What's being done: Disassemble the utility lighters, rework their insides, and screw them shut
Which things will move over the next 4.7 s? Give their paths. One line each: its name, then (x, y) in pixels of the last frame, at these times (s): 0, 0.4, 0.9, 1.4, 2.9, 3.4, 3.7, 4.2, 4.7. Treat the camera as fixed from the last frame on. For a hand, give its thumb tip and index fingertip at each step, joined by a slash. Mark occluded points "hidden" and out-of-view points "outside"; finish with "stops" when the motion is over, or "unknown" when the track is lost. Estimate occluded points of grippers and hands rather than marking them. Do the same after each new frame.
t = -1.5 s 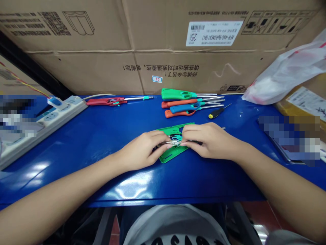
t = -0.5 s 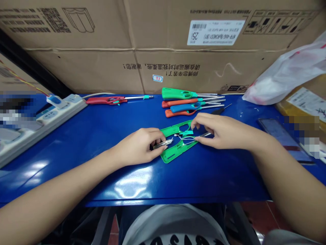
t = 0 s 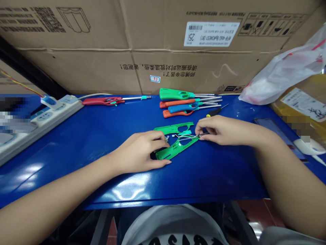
green lighter casing half: (176, 148) (179, 154) (179, 155) (179, 155) (177, 146) (175, 146) stops
metal nozzle tube with wired igniter: (201, 135) (200, 142) (198, 139) (201, 141) (201, 139) (200, 143) stops
left hand: (169, 162)/(169, 149) (167, 162)/(170, 153) (165, 162)/(170, 154) (166, 163)/(171, 155) (172, 153)/(172, 145) (170, 153)/(171, 145) stops
right hand: (201, 137)/(199, 138) (190, 136)/(190, 133) (191, 139)/(193, 139) (191, 131)/(195, 135) (202, 144)/(203, 142) (204, 142)/(202, 144) (203, 141)/(201, 148) (201, 142)/(197, 148) (200, 145)/(199, 149)

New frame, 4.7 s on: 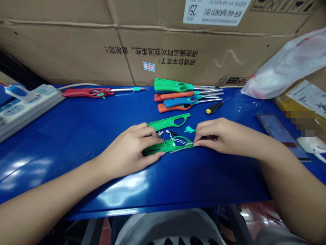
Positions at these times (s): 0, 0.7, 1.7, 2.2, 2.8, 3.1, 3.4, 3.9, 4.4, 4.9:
green lighter casing half: (169, 145) (169, 146) (166, 145) (166, 148) (167, 154) stops
metal nozzle tube with wired igniter: (200, 142) (200, 146) (193, 147) (203, 153) (203, 153) (203, 153) hidden hidden hidden hidden
teal plastic trigger: (190, 129) (190, 129) (190, 129) (190, 130) (188, 135) (189, 138) (179, 146) (176, 149) (177, 149) (180, 147)
left hand: (164, 152)/(165, 144) (162, 153)/(165, 145) (165, 150)/(171, 138) (164, 152)/(172, 142) (165, 151)/(173, 145) (165, 149)/(170, 146) (167, 149)/(171, 146) (167, 151)/(173, 148) (169, 156)/(177, 151) (167, 153)/(179, 151)
right hand: (198, 144)/(197, 149) (191, 152)/(187, 152) (186, 150)/(187, 154) (190, 133)/(189, 128) (186, 141)/(188, 134) (191, 141)/(190, 137) (183, 152)/(182, 146) (180, 153)/(176, 149) (181, 154)/(177, 149) (182, 148)/(187, 153)

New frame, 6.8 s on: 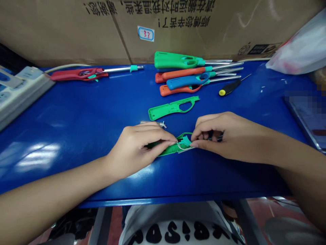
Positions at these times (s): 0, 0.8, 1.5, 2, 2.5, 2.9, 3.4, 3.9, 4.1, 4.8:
green lighter casing half: (170, 148) (172, 147) (172, 144) (179, 147) (172, 143) stops
metal nozzle tube with wired igniter: (214, 139) (209, 144) hidden hidden (216, 146) hidden hidden hidden (219, 139) hidden
left hand: (174, 144)/(178, 143) (174, 143)/(182, 140) (178, 147)/(186, 138) (175, 152)/(187, 140) (173, 152)/(178, 143) (171, 152)/(177, 142) stops
right hand: (193, 143)/(195, 146) (185, 144)/(179, 141) (186, 141)/(187, 141) (186, 141)/(187, 137) (197, 149)/(200, 156) (197, 144)/(201, 152) (195, 143)/(195, 150) (190, 144)/(198, 146) (196, 143)/(196, 148) (202, 145)/(195, 150)

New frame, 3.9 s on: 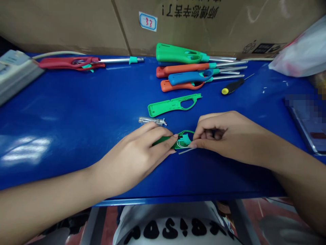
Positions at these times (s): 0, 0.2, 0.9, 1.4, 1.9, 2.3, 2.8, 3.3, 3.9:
green lighter casing half: (171, 142) (171, 142) (173, 143) (177, 146) (174, 142) (173, 144) (174, 144) (173, 143) (173, 142)
left hand: (172, 152)/(179, 139) (171, 153)/(179, 138) (171, 153)/(178, 139) (173, 155)/(183, 140) (173, 154)/(181, 140) (171, 152)/(180, 138) (170, 151)/(184, 134) stops
right hand: (190, 144)/(199, 146) (197, 142)/(197, 148) (203, 145)/(195, 150) (188, 140)/(193, 146) (193, 143)/(197, 143) (197, 144)/(195, 146) (197, 145)/(192, 146) (187, 137)/(189, 141) (191, 136)/(192, 140)

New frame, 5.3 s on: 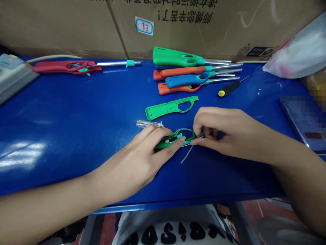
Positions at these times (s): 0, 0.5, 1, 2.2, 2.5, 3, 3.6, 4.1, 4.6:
metal nozzle tube with wired igniter: (205, 135) hidden hidden (201, 136) (201, 136) (201, 136) (201, 136) (202, 135) (246, 126)
left hand: (159, 152)/(184, 141) (167, 151)/(179, 133) (165, 152)/(183, 138) (164, 151)/(177, 143) stops
right hand: (193, 141)/(201, 138) (196, 140)/(192, 143) (187, 138)/(193, 135) (192, 138)/(192, 140) (192, 139)/(190, 141) (192, 136)/(191, 139) (192, 136)/(191, 139) (192, 137)/(191, 139) (187, 138)/(188, 139)

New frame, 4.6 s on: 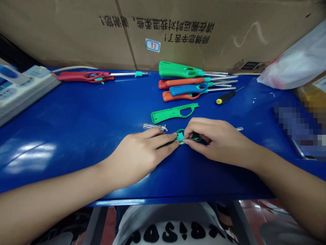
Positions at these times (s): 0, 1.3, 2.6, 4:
small clear gas tank: (155, 127) (161, 126) (167, 139) (169, 140)
left hand: (168, 150)/(178, 144) (163, 126)/(162, 131) (167, 135)/(166, 146) (170, 136)/(167, 148)
right hand: (188, 140)/(189, 141) (187, 136)/(190, 137) (185, 141)/(184, 146) (185, 142)/(185, 148)

